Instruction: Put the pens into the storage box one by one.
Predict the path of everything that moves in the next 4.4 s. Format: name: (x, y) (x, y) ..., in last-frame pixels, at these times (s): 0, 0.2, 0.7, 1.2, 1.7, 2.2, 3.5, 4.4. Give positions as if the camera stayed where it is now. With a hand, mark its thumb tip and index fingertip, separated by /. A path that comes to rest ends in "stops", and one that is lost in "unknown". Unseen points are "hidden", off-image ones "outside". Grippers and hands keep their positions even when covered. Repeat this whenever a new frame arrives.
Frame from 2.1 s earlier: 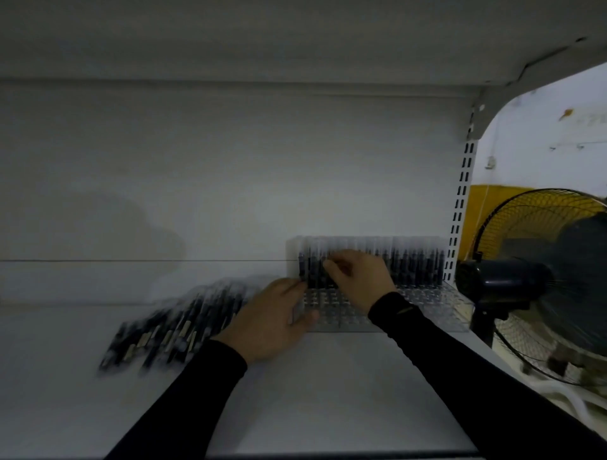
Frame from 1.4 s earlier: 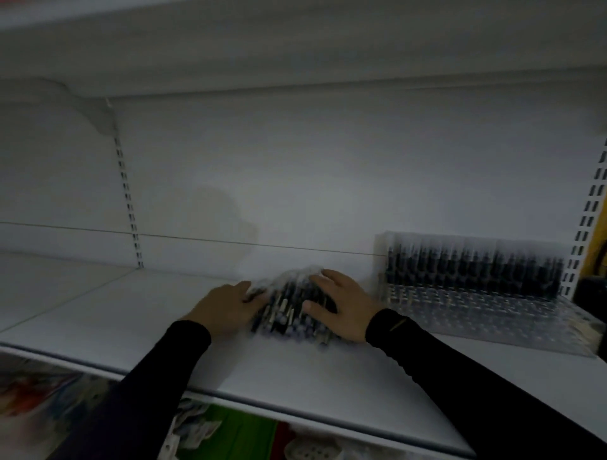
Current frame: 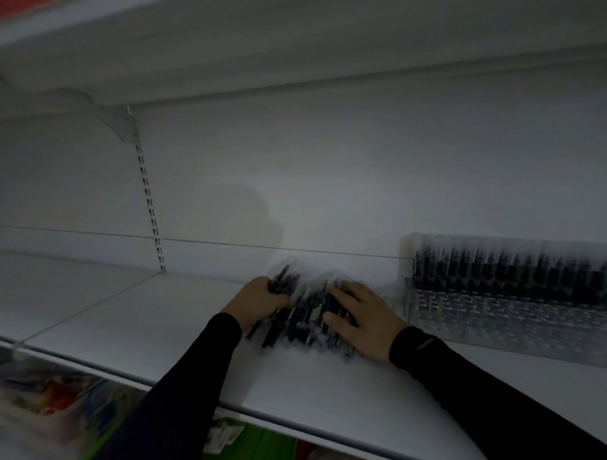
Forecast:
bunch of black pens: (273, 302) (270, 297) (285, 285) (360, 284) (402, 274) (398, 276) (425, 288) (407, 284)
black pen with clear cap: hidden hidden hidden (395, 265) (494, 250) (457, 260) hidden hidden
left hand: (291, 301)/(279, 302) (283, 298)/(274, 301) (302, 281)/(299, 281) (388, 276)/(384, 275) (426, 257)/(419, 266) (418, 264)/(415, 270) (452, 288)/(445, 294) (430, 280)/(430, 281)
right hand: (327, 313)/(329, 285) (330, 315)/(328, 284) (338, 286)/(338, 275) (405, 253)/(404, 259) (506, 234)/(502, 235) (462, 251)/(461, 250) (505, 234)/(499, 239) (471, 258)/(474, 256)

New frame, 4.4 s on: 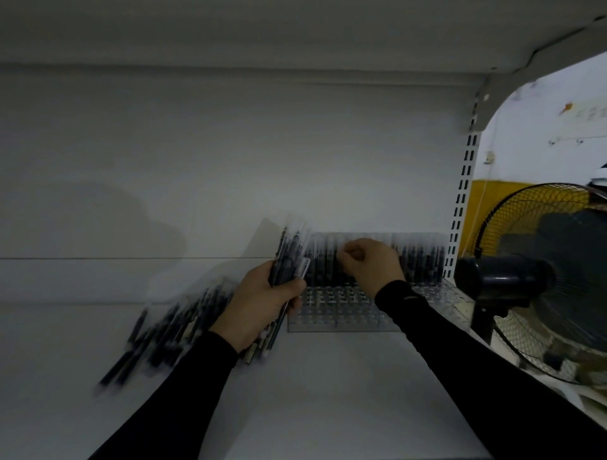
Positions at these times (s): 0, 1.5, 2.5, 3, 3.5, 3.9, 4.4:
bunch of black pens: (282, 285) (284, 283) (297, 280) (297, 281) (296, 279) (296, 279) (305, 279)
left hand: (302, 278)/(303, 278) (300, 277)/(302, 281) (314, 282)/(319, 279) (313, 286)/(316, 286) (310, 282)/(311, 286) (310, 282)/(312, 285) (321, 289)/(321, 284)
right hand: (340, 252)/(344, 251) (369, 218)/(367, 224) (333, 261)/(331, 275) (384, 224)/(380, 234) (377, 224)/(379, 227) (357, 251)/(362, 253) (342, 258)/(341, 273)

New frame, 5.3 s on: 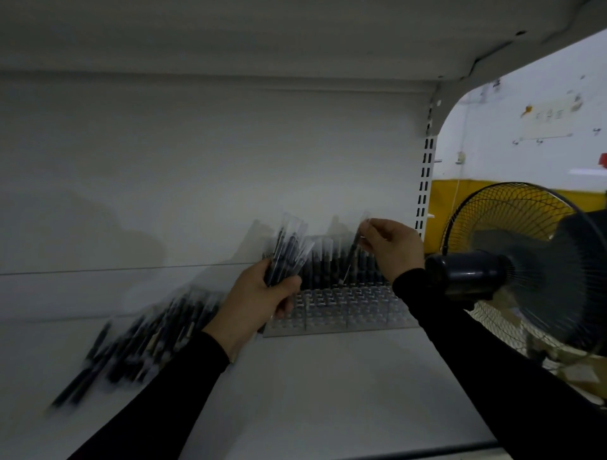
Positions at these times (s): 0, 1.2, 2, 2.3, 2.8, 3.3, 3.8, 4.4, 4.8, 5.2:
bunch of black pens: (281, 273) (298, 276) (285, 274) (286, 274) (294, 275) (296, 279) (292, 278) (293, 277) (304, 275) (318, 269)
black pen with clear cap: hidden (313, 284) (355, 251) (345, 263) hidden hidden hidden hidden hidden hidden
black pen with clear cap: hidden hidden hidden hidden hidden (339, 262) (367, 249) (355, 265) hidden hidden
left hand: (297, 275)/(294, 279) (315, 287)/(318, 282) (300, 278)/(301, 285) (300, 280)/(302, 286) (310, 285)/(312, 288) (312, 283)/(316, 287) (305, 280)/(305, 287) (307, 283)/(307, 289) (321, 283)/(319, 284) (336, 276)/(336, 280)
right hand: (365, 223)/(359, 229) (325, 261)/(321, 270) (360, 224)/(360, 223) (345, 249)/(347, 250) (339, 254)/(340, 266) (354, 242)/(348, 248) (373, 228)/(372, 227) (356, 261)/(357, 262) (342, 259)/(342, 273) (372, 246)/(368, 248)

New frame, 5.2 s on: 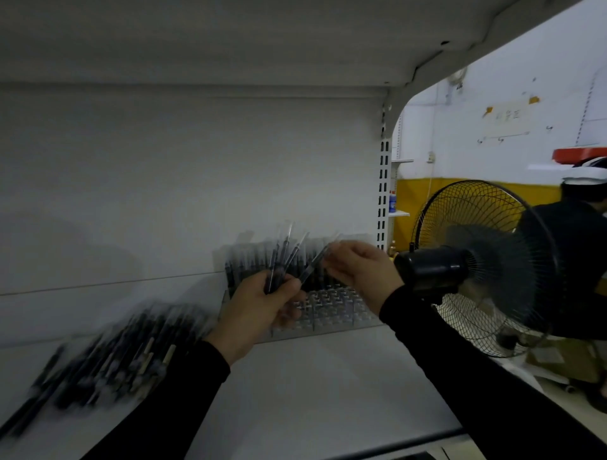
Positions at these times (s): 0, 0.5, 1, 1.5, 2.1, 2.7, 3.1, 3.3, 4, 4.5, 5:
bunch of black pens: (279, 275) (275, 276) (276, 276) (284, 277) (280, 278) (279, 279) (281, 278) (282, 279) (295, 274) (302, 272) (305, 273)
black pen with clear cap: (313, 266) (341, 250) (332, 265) hidden hidden hidden hidden hidden hidden hidden hidden
black pen with clear cap: hidden hidden hidden hidden (357, 249) (338, 260) (338, 266) (341, 267) hidden hidden hidden
left hand: (297, 280)/(297, 284) (286, 278)/(283, 294) (287, 279)/(286, 294) (293, 283)/(295, 293) (290, 280)/(293, 289) (288, 284)/(291, 294) (288, 284)/(291, 294) (289, 284)/(293, 296) (308, 276)/(313, 288) (300, 285)/(305, 282) (304, 289)/(307, 285)
right hand: (332, 248)/(327, 250) (351, 227)/(348, 231) (333, 253)/(333, 264) (315, 254)/(311, 266) (372, 222)/(365, 224) (339, 245)/(339, 247) (341, 254)/(341, 255) (344, 252)/(345, 254) (373, 227)/(365, 229) (364, 227)/(359, 231) (353, 232)/(353, 240)

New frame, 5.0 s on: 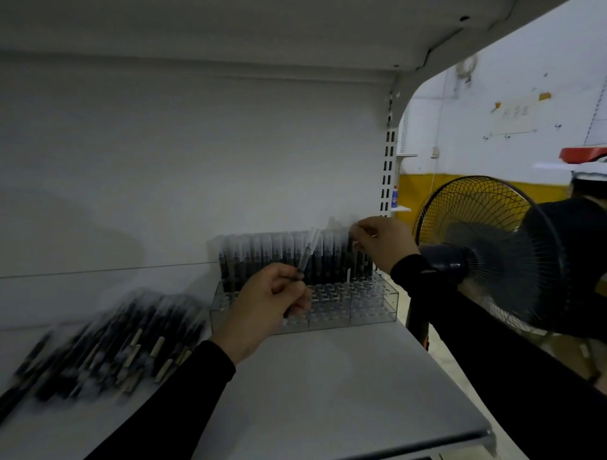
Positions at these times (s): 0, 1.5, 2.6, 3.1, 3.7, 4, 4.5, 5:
pile of black pens: (112, 349) (112, 349) (112, 349) (133, 346) (103, 350) (99, 353) (85, 355) (81, 356)
black pen with clear cap: hidden (373, 242) (364, 262) hidden hidden hidden hidden hidden
left hand: (300, 284)/(303, 279) (317, 327)/(302, 282) (315, 321)/(298, 284) (123, 333)/(113, 317) (99, 336)/(82, 333) (108, 330)/(89, 343) (49, 343)/(40, 345) (56, 371)/(50, 336)
right hand: (353, 226)/(353, 234) (386, 215)/(382, 217) (363, 248)/(363, 249) (226, 316)/(230, 289) (104, 348)/(127, 305) (107, 348)/(129, 307) (105, 349)/(125, 312) (98, 352)/(127, 314)

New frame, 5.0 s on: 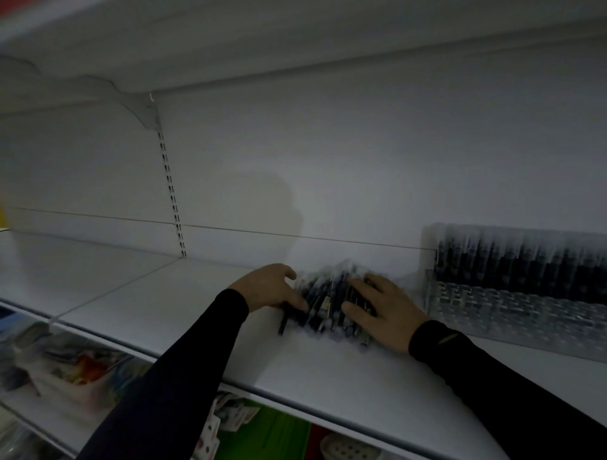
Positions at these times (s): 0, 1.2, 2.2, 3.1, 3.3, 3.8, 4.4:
pile of black pens: (325, 304) (332, 302) (378, 313) stops
bunch of black pens: hidden (297, 293) (342, 271) (516, 285) (534, 286) (527, 285) (533, 289)
left hand: (309, 309)/(296, 282) (320, 297)/(306, 298) (366, 264)/(364, 264) (552, 277)/(544, 278) (570, 279)/(561, 279) (559, 281)/(552, 282) (563, 282)/(563, 285)
right hand: (342, 304)/(349, 280) (341, 300)/(349, 279) (402, 229)/(391, 237) outside outside outside outside

